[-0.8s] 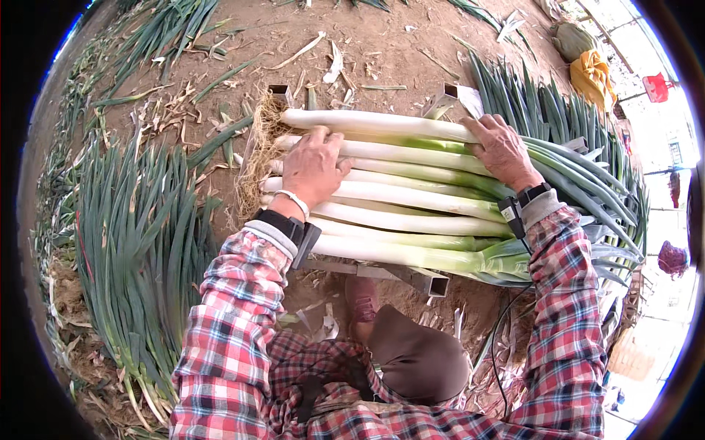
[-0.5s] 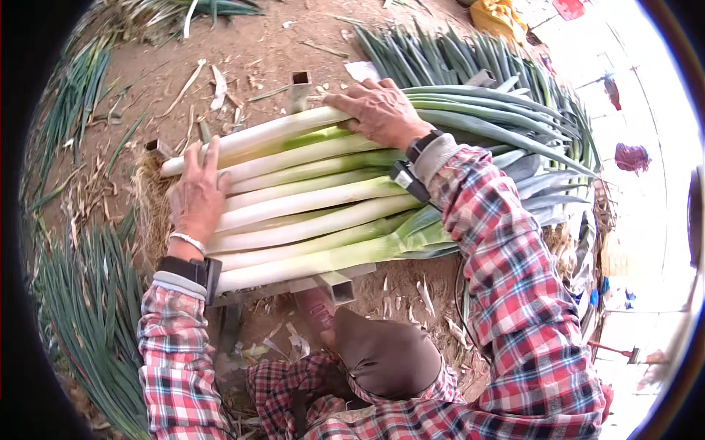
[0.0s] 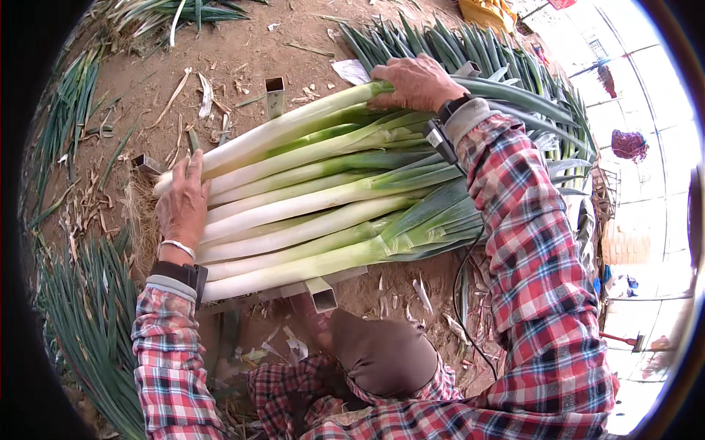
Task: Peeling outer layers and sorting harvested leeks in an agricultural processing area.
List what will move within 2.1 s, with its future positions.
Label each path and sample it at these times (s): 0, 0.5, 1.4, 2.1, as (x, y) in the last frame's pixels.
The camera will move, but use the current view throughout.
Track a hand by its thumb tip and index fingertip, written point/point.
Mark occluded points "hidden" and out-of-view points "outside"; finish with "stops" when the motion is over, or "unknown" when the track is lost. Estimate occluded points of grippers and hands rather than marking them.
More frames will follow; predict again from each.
long peeled leek with white stalk and green leaves: (331, 103) (327, 117) stops
left hand: (200, 182)/(191, 149) (192, 165)/(193, 142) (184, 170)/(188, 149) (189, 166)/(186, 155)
right hand: (364, 102)/(375, 79) (356, 115)/(370, 91) (360, 115)/(365, 92) (364, 111)/(365, 94)

